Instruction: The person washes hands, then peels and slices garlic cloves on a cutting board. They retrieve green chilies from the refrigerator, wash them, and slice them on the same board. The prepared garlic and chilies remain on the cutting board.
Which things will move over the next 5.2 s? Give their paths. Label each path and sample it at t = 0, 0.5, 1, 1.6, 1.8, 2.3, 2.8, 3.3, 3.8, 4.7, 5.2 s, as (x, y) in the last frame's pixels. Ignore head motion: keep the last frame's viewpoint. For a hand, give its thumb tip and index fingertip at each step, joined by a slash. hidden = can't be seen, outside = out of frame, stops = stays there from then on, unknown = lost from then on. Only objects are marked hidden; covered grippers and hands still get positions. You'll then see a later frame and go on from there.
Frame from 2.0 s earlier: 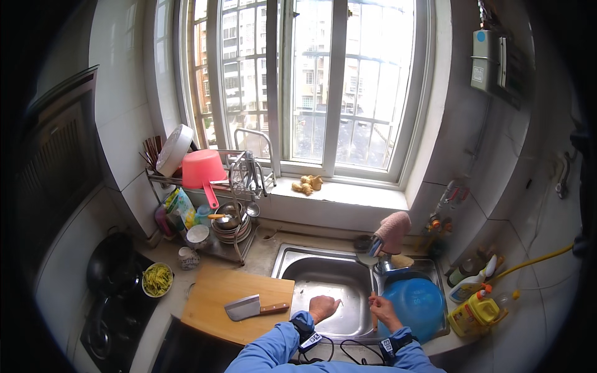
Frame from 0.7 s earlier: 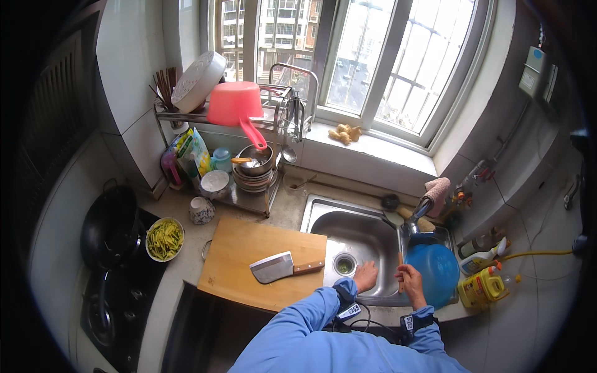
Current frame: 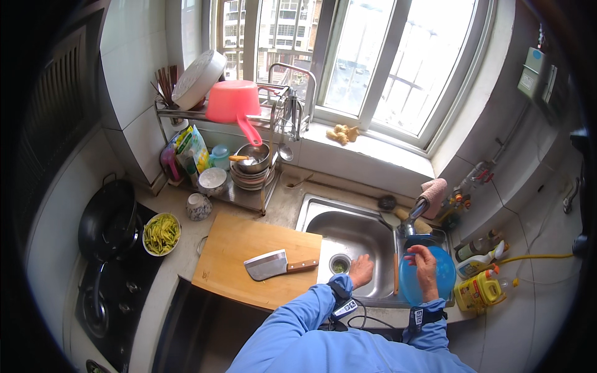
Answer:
left hand: (370, 269)/(367, 269) (369, 266)/(369, 265) (402, 218)/(394, 211) (427, 195)/(418, 196) (427, 195)/(417, 199) (436, 198)/(428, 185) (434, 197)/(425, 189) (384, 216)/(379, 208) (359, 286)/(359, 283) outside outside
right hand: (416, 254)/(411, 250) (443, 224)/(443, 219) (440, 200)/(432, 198) (438, 199)/(427, 199) (430, 203)/(425, 200) (432, 199)/(423, 195) (423, 201)/(417, 199) (440, 280)/(441, 275) outside unknown

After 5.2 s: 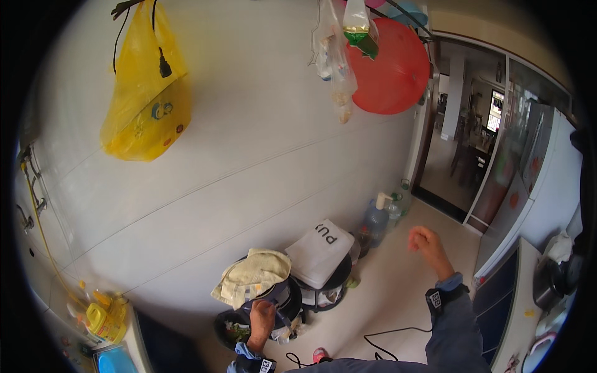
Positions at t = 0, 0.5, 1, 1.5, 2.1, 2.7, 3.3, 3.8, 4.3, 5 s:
garlic bulb: (341, 99) (341, 99) (341, 99) (339, 98) (337, 83) (345, 70) (386, 100) (337, 187) (302, 249) (222, 360)
clear plastic bag: (340, 73) (340, 73) (340, 73) (339, 86) (337, 73) (333, 77) (345, 82) stops
left hand: (272, 308)/(271, 307) (314, 222)/(315, 224) (334, 139)/(329, 139) (342, 107)/(331, 102) (333, 98)/(330, 97) (329, 103)/(324, 106) (353, 131)/(350, 127) (328, 196)/(330, 193) (300, 258)/(291, 250) (221, 364)/(207, 351)
right hand: (417, 235)/(411, 233) (397, 121)/(391, 120) (381, 75)/(374, 74) (342, 79)/(336, 79) (339, 90)/(331, 84) (341, 80)/(334, 70) (385, 116)/(388, 102) (345, 196)/(336, 177) (310, 251)/(304, 244) (234, 346)/(219, 341)

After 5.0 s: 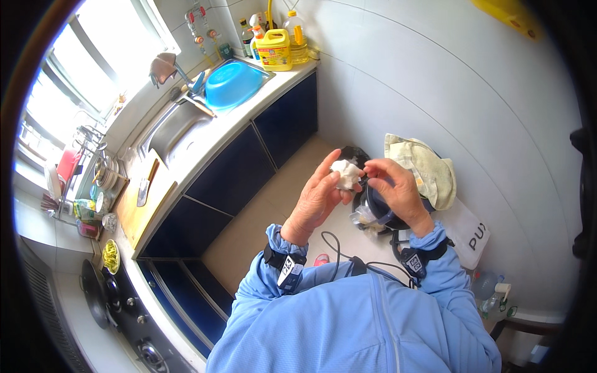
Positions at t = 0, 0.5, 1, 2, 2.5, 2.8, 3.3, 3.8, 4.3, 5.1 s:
garlic bulb: (346, 174) (335, 170) (346, 179) (335, 188) (351, 163) (485, 126) (551, 159) hidden hidden hidden
garlic clove: hidden hidden hidden hidden hidden (434, 206) (472, 256) hidden hidden (387, 172)
left hand: (338, 174)/(342, 152) (320, 164)/(340, 159) (337, 171)/(353, 169) (320, 169)/(337, 187) (343, 149)/(361, 151) (505, 129)/(505, 113) unknown
right hand: (368, 182)/(368, 163) (348, 175)/(345, 163) (355, 185)/(352, 173) (338, 192)/(340, 183) (409, 168)/(402, 169) (438, 206)/(430, 205) (478, 254)/(475, 251) (493, 260)/(489, 258) (511, 245)/(506, 241) (395, 173)/(390, 169)

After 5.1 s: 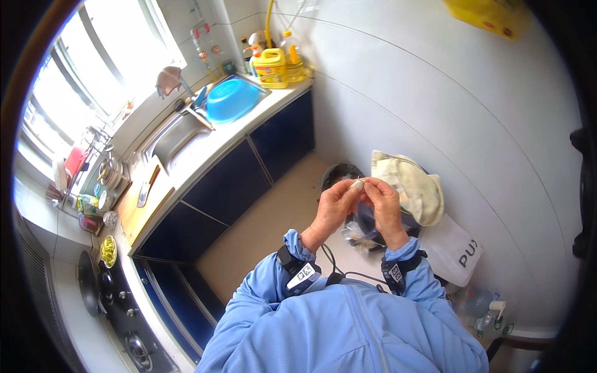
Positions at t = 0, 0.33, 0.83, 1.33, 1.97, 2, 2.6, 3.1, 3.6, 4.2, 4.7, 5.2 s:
garlic clove: (358, 185) (316, 176) (327, 149) (335, 128) (340, 119) (340, 119) (345, 122) (338, 124) (330, 128) (337, 128) stops
left hand: (358, 189)/(362, 185) (313, 178)/(321, 178) (325, 150)/(328, 152) (332, 127)/(336, 129) (339, 117)/(344, 121) (339, 118)/(344, 122) (345, 119)/(350, 122) (337, 122)/(342, 123) (329, 127)/(334, 127) (336, 127)/(340, 128) (339, 126)/(344, 128) (339, 127)/(346, 129)
right hand: (365, 185)/(361, 182) (322, 173)/(320, 174) (330, 141)/(329, 145) (340, 123)/(339, 127) (344, 115)/(343, 116) (344, 116)/(344, 117) (349, 122)/(348, 125) (357, 136)/(357, 136) (344, 140)/(344, 139) (343, 129)/(341, 129) (344, 129)/(345, 130) (354, 135)/(356, 136)

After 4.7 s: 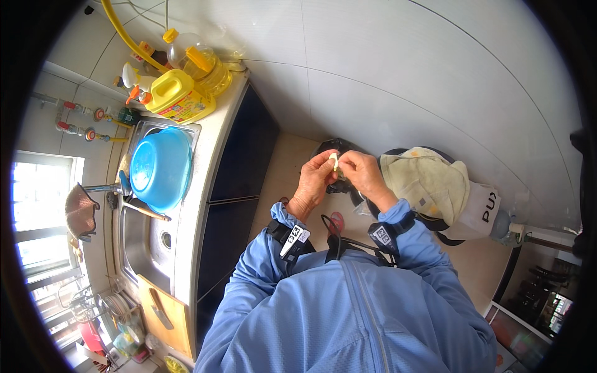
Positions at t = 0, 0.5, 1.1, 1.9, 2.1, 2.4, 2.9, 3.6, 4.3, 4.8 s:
garlic clove: (334, 160) (340, 166) (337, 166) (344, 165) (345, 165) (345, 164) (341, 161) (340, 160) stops
left hand: (333, 158)/(338, 154) (335, 162)/(345, 159) (332, 161)/(337, 160) (339, 173)/(343, 160) (339, 173)/(344, 160) (339, 173)/(344, 161) (339, 164)/(345, 159) (335, 160)/(338, 161) (339, 160)/(341, 163) (335, 153)/(343, 158)
right hand: (343, 163)/(345, 164) (357, 157)/(359, 159) (350, 163)/(346, 162) (350, 165)/(349, 166) (351, 164)/(351, 166) (350, 164)/(352, 165) (349, 164)/(354, 166) (348, 158)/(345, 157) (351, 158)/(350, 161) (350, 157)/(351, 159)

